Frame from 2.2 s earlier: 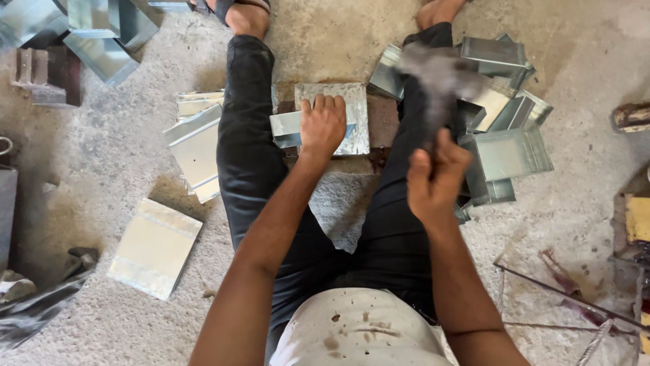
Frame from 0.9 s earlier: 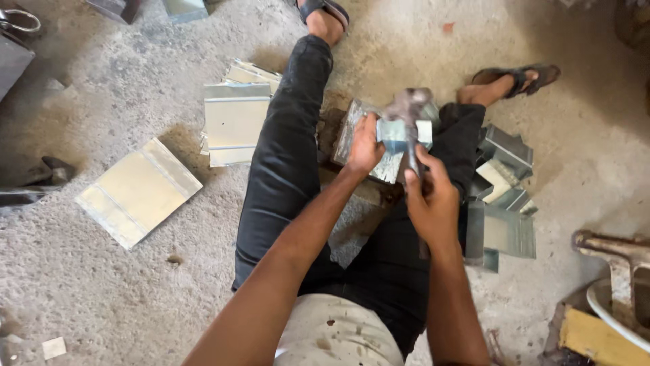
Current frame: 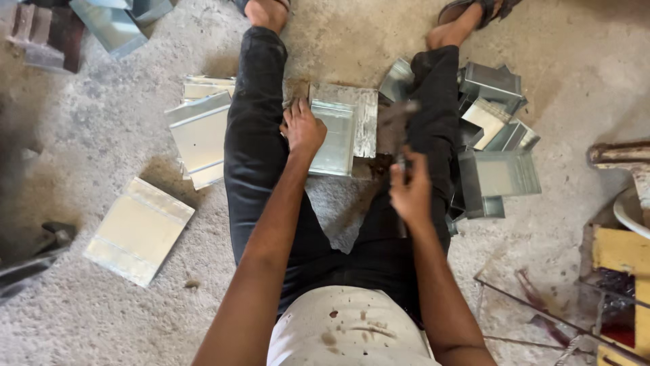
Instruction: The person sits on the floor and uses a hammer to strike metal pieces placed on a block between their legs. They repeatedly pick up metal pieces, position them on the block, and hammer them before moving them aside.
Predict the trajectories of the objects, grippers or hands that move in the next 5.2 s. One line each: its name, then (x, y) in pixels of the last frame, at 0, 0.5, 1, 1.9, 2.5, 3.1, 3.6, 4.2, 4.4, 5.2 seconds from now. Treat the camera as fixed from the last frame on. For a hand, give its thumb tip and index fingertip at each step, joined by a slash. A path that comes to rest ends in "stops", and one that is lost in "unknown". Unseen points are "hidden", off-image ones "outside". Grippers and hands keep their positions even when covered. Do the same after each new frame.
ball-peen hammer: (400, 158) (393, 158) (385, 147) (398, 162) (376, 181) (428, 166) (400, 167) (400, 166) (408, 165) (391, 161)
folded sheet-metal box: (329, 138) (325, 138) (324, 144) (350, 114) (353, 110) (342, 123) (342, 122) (329, 135) (330, 143) (330, 128)
left hand: (317, 122)/(301, 97) (311, 120)/(300, 90) (307, 114)/(304, 86) (320, 121)/(322, 111) (318, 117)/(324, 109) (318, 131)/(316, 146) (330, 139)/(313, 140) (311, 134)/(305, 107) (310, 141)/(305, 108) (358, 125)/(338, 107)
right hand: (393, 166)/(402, 157) (389, 170)/(397, 154) (384, 167)/(390, 153) (388, 184)/(403, 157) (378, 211)/(386, 184) (420, 181)/(433, 161) (392, 172)/(404, 155) (391, 172)/(403, 155) (399, 174)/(412, 157) (384, 169)/(394, 156)

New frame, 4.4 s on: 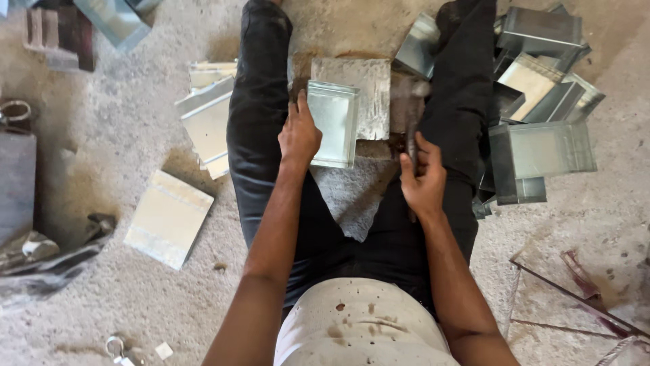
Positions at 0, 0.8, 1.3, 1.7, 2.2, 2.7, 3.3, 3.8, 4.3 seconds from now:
ball-peen hammer: (413, 144) (396, 140) (431, 138) (371, 138) (378, 129) (455, 108) (409, 168) (391, 152) (378, 145)
folded sheet-metal box: (330, 124) (327, 108) (360, 84) (353, 76) (354, 81) (314, 118) (325, 82) (326, 83) (356, 68)
left hand: (308, 123)/(299, 88) (358, 101)/(335, 83) (322, 89)/(330, 81) (312, 86)/(326, 83) (313, 86)/(326, 82) (342, 84)/(337, 99) (352, 114)/(339, 112) (298, 59)/(311, 26) (392, 54)/(390, 45)
right hand: (403, 155)/(417, 135) (389, 149)/(400, 133) (416, 172)/(438, 149) (377, 178)/(386, 151) (384, 167)/(392, 139) (433, 159)/(460, 139) (405, 184)/(413, 166) (388, 167)/(398, 143) (378, 152)/(377, 146)

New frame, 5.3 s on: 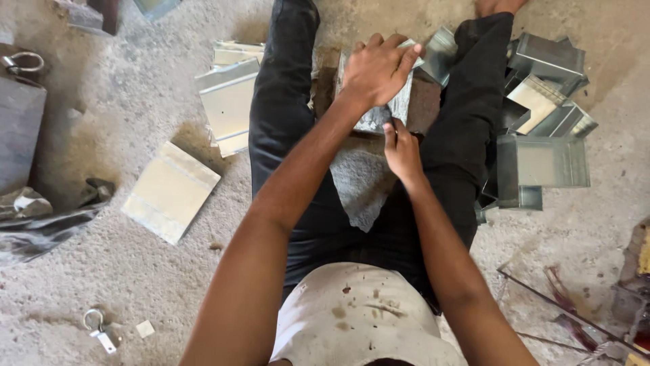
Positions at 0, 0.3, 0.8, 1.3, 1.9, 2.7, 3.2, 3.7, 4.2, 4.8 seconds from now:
ball-peen hammer: (390, 124) (392, 120) (395, 119) (408, 181) (421, 174) (408, 165) (399, 123) (375, 132) (372, 154) (390, 153)
folded sheet-metal box: (384, 65) (381, 67) (385, 65) (355, 101) (351, 100) (385, 71) (380, 67) (389, 69) (372, 61) outside
left hand: (416, 54)/(414, 54) (417, 58)/(413, 55) (410, 74)/(417, 53) (370, 65)/(383, 37) (315, 94)/(294, 72) (409, 79)/(424, 51) (405, 63)/(415, 49) (414, 71)/(423, 38) (365, 73)/(393, 33) (217, 55)/(242, 18)
right hand: (386, 122)/(389, 118) (388, 119)/(386, 122) (391, 111)/(391, 110) (405, 175)/(393, 173) (412, 163)/(401, 164) (397, 164)/(395, 154) (397, 116)/(392, 118) (375, 127)/(373, 127) (371, 150)/(377, 158) (360, 155)/(365, 161)

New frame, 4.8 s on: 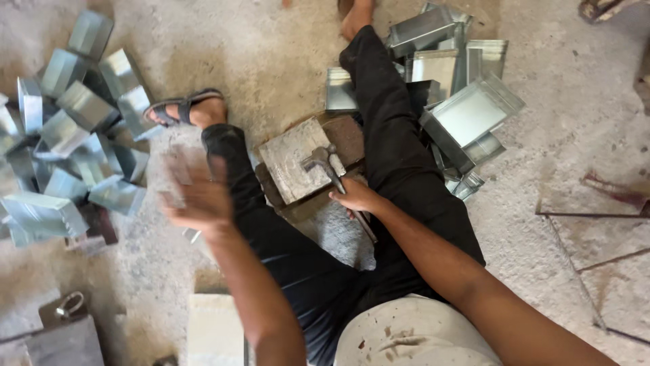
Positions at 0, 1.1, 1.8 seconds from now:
folded sheet-metal box: (475, 111) (493, 115) (321, 201)
left hand: (163, 197)/(169, 161) (303, 195)/(314, 184) (300, 197)/(291, 183)
right hand: (330, 193)/(339, 195) (506, 126)/(509, 127) (345, 189)/(334, 175)

